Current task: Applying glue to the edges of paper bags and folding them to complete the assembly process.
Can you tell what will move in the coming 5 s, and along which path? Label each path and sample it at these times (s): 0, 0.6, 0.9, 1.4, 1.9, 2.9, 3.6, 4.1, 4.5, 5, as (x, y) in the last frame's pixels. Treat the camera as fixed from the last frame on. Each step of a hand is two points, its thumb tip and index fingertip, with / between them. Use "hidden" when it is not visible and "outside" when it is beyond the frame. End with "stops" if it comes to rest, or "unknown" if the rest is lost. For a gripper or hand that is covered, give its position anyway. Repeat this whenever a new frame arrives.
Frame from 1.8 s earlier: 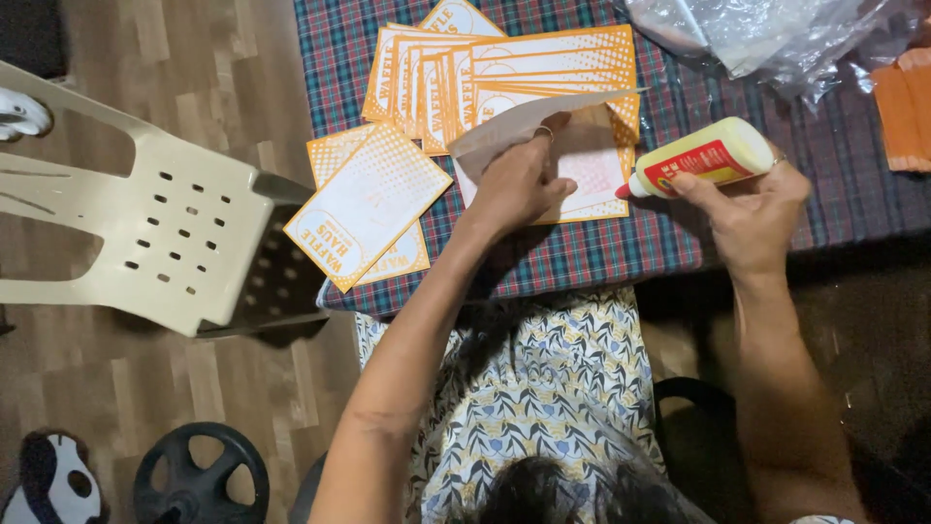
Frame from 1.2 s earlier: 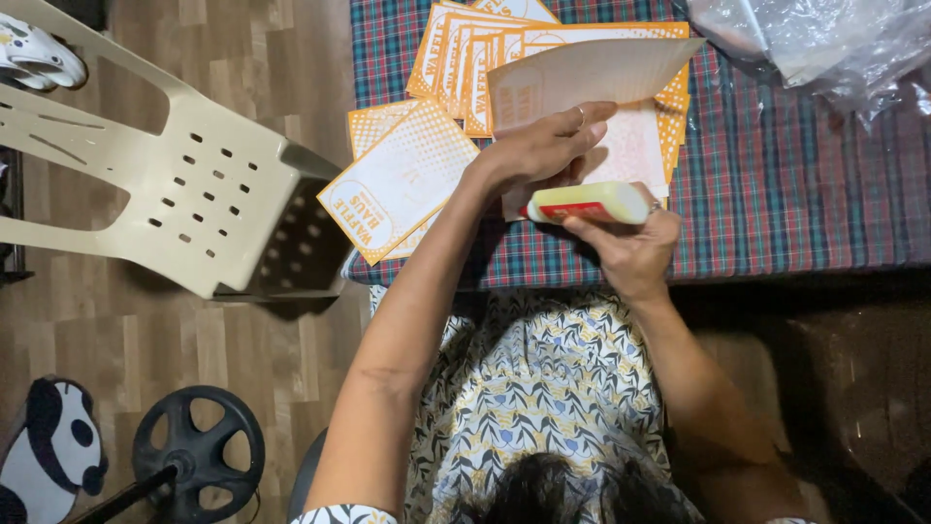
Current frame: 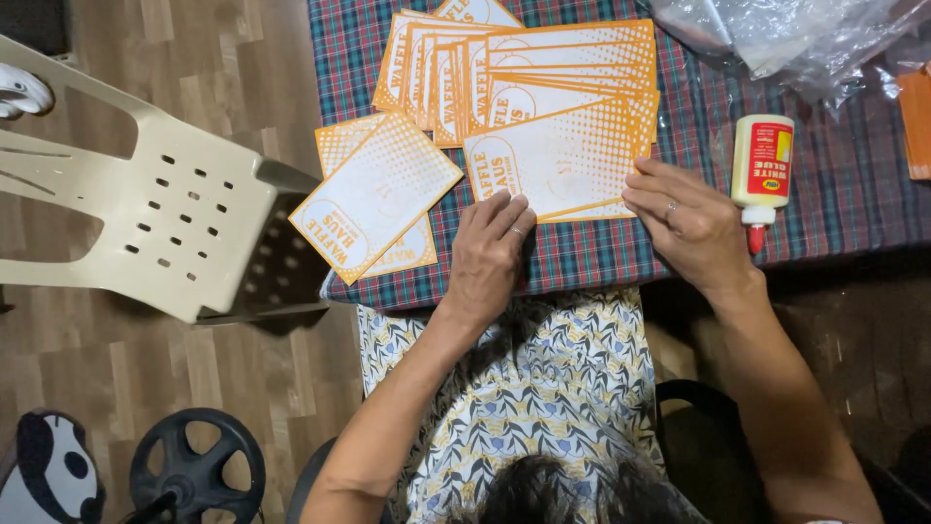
white glue bottle with red tip: (762, 166) (762, 166) (762, 166) (762, 166) (762, 166) (770, 172) (800, 161) (730, 151) (725, 112) (731, 160)
orange and white Waffle Haus paper bag: (557, 160) (555, 158) (552, 163) (555, 161) (546, 177) (381, 210) stops
orange and white Waffle Haus paper bag: (602, 213) (602, 213) (602, 213) (602, 213) (602, 213) (568, 171) (589, 157) (575, 166) (571, 163) (569, 155)
left hand: (523, 221)/(529, 217) (533, 224)/(530, 215) (575, 186)/(565, 183) (605, 216)/(512, 127) (542, 171)/(540, 127) (551, 205)/(565, 190) (539, 158)/(545, 161) (583, 200)/(611, 197) (576, 191)/(607, 160) (595, 200)/(594, 152)
right hand: (623, 197)/(617, 196) (602, 173)/(600, 146) (591, 171)/(598, 104) (587, 175)/(599, 103) (608, 137)/(609, 133) (750, 176)/(782, 152) (779, 162)/(829, 147) (701, 156)/(748, 148) (697, 115)/(741, 104) (704, 167)/(746, 145)

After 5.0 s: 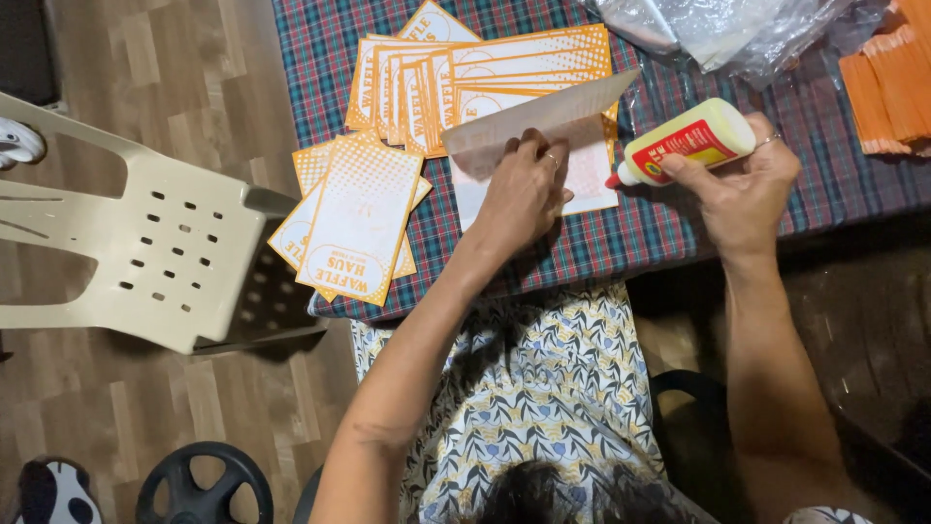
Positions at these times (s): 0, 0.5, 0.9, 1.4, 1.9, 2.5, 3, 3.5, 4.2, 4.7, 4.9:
white glue bottle with red tip: (687, 146) (683, 170) (565, 209) (593, 175) (731, 164) stops
orange and white Waffle Haus paper bag: (534, 153) (532, 158) (526, 155) (522, 156) (528, 167) (530, 173) (539, 169) (542, 176) (381, 198) (353, 231) (353, 231)
orange and white Waffle Haus paper bag: (528, 108) (528, 108) (528, 108) (528, 108) (528, 108) (528, 108) (528, 108) (528, 108) (535, 141) (537, 194) (538, 193)
left hand: (569, 197)/(563, 151) (557, 178)/(568, 157) (555, 132)/(546, 176) (528, 149)/(546, 175) (512, 237)/(508, 223) (573, 201)/(563, 164) (595, 237)/(519, 131) (598, 246)/(553, 141) (331, 178)/(327, 178) (551, 257)/(530, 204) (558, 254)/(543, 212)
right hand: (664, 155)/(701, 131) (660, 179)/(697, 162) (551, 215)/(585, 196) (593, 184)/(620, 153) (745, 152)/(769, 134) (570, 188)/(578, 124) (572, 197)/(592, 115) (601, 149)/(612, 134) (573, 182)/(573, 137) (585, 240)/(573, 196) (684, 182)/(694, 148)

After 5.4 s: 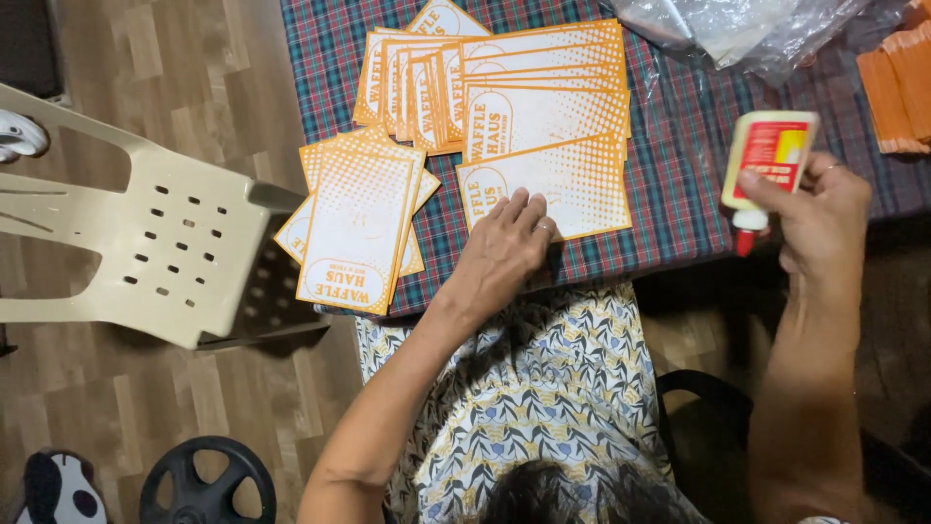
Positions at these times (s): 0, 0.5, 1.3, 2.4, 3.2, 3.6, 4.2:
white glue bottle with red tip: (767, 166) (791, 154) (786, 151) (742, 145) (686, 125) (687, 132) (704, 175)
orange and white Waffle Haus paper bag: (545, 191) (543, 188) (543, 187) (545, 190) (538, 177) (536, 168) (533, 178)
left hand: (537, 238)/(543, 227) (543, 245)/(548, 212) (532, 241)/(533, 231) (554, 232)/(576, 227) (595, 214)/(560, 172) (593, 218)/(570, 144) (591, 215)/(570, 144)
right hand: (739, 178)/(767, 163) (773, 160)/(800, 144) (762, 158)/(790, 138) (725, 156)/(747, 137) (663, 133)/(700, 118) (665, 139)/(700, 118) (684, 189)/(722, 164)

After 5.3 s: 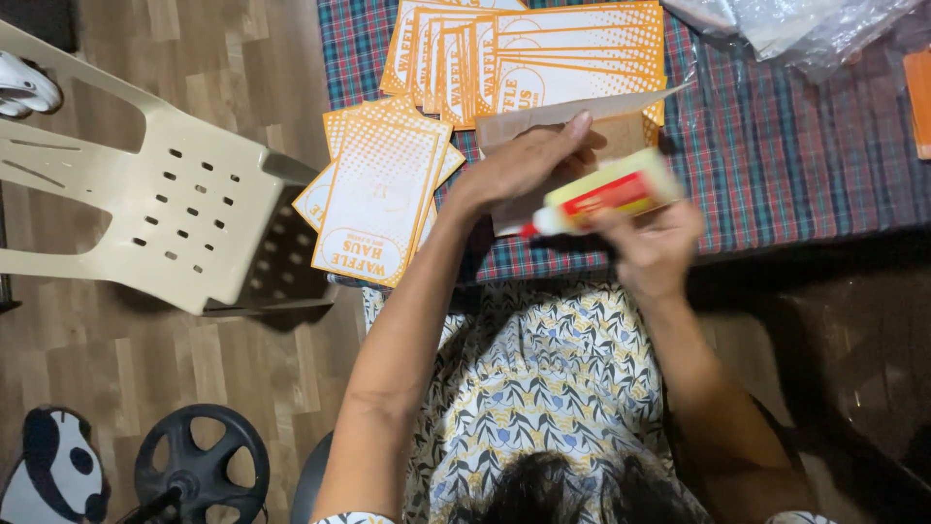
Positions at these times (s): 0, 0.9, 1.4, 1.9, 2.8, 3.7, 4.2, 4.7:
white glue bottle with red tip: (607, 195) (776, 169) (776, 169) (776, 169) (776, 169) (773, 158) (784, 157) (814, 155)
orange and white Waffle Haus paper bag: (567, 160) (572, 171) (568, 175) (581, 166) (517, 174) (379, 190) stops
orange and white Waffle Haus paper bag: (575, 87) (575, 87) (575, 87) (575, 87) (575, 87) (584, 154) stops
left hand: (596, 115)/(606, 152) (556, 227)/(555, 218) (601, 196)/(598, 155) (620, 225)/(539, 130) (474, 149)/(474, 139) (565, 198)/(564, 175) (548, 197)/(568, 182) (569, 192)/(549, 194)
right hand: (594, 214)/(623, 186) (646, 204)/(641, 199) (605, 174)/(605, 133) (596, 184)/(644, 101) (655, 127)/(652, 110) (729, 170)/(749, 147) (751, 174)/(769, 154) (783, 168)/(812, 149)

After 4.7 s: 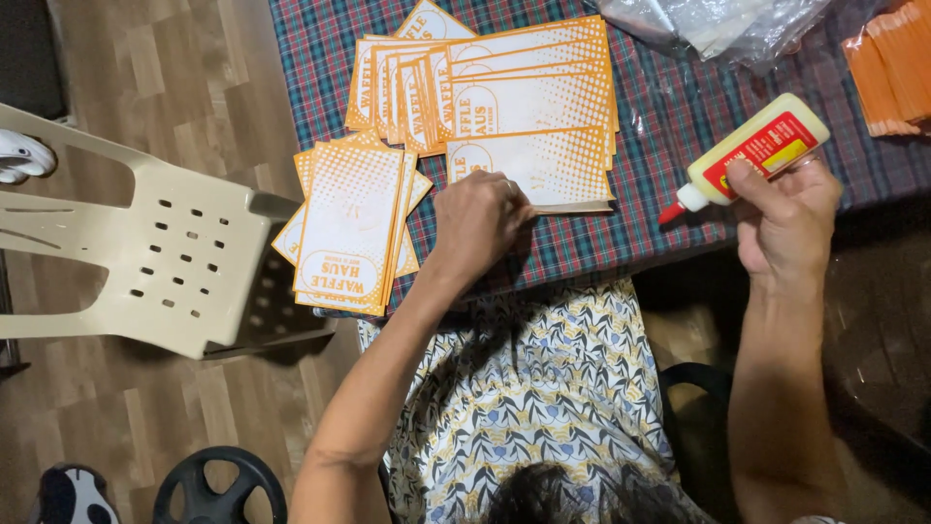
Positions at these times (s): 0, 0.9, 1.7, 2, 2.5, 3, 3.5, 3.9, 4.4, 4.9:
white glue bottle with red tip: (754, 153) (684, 163) (678, 158) (694, 173) (594, 208) (506, 211) (720, 171) stops
left hand: (535, 209)/(516, 213) (552, 212)/(566, 195) (574, 218)/(559, 135) (575, 219)/(559, 134) (562, 140)/(556, 180) (546, 119)/(553, 175) (536, 259)/(525, 253) (535, 226)/(535, 220) (562, 191)/(542, 141) (578, 211)/(507, 124)
right hand: (733, 165)/(758, 144) (659, 175)/(693, 149) (655, 170)/(681, 152) (669, 188)/(699, 163) (571, 225)/(603, 201) (499, 229)/(525, 208) (732, 162)/(754, 144) (587, 216)/(582, 209) (568, 189)/(584, 128) (558, 208)/(595, 122)

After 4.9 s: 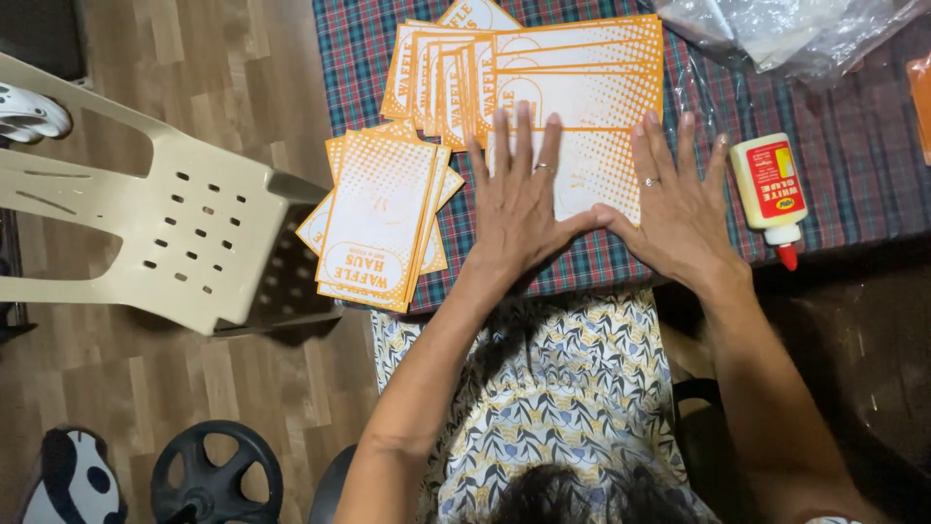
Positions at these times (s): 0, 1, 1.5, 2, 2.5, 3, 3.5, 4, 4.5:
orange and white Waffle Haus paper bag: (576, 176) (370, 202) stops
orange and white Waffle Haus paper bag: (577, 102) (565, 173) (575, 169) (574, 172) (573, 169) (569, 168) (552, 224) stops
left hand: (615, 216)/(546, 119) (438, 183)/(420, 175) (589, 239)/(586, 202) (557, 216)/(574, 194) (578, 224)/(573, 197) (573, 233)/(560, 195) (557, 283)/(548, 251) (562, 280)/(551, 254) (633, 353)/(628, 334)
right hand: (594, 211)/(640, 124) (621, 240)/(623, 181) (683, 215)/(673, 179) (761, 208)/(823, 170) (718, 194)/(716, 179) (635, 193)/(655, 183) (641, 255)/(646, 243) (660, 259)/(646, 239) (653, 260)/(630, 233)

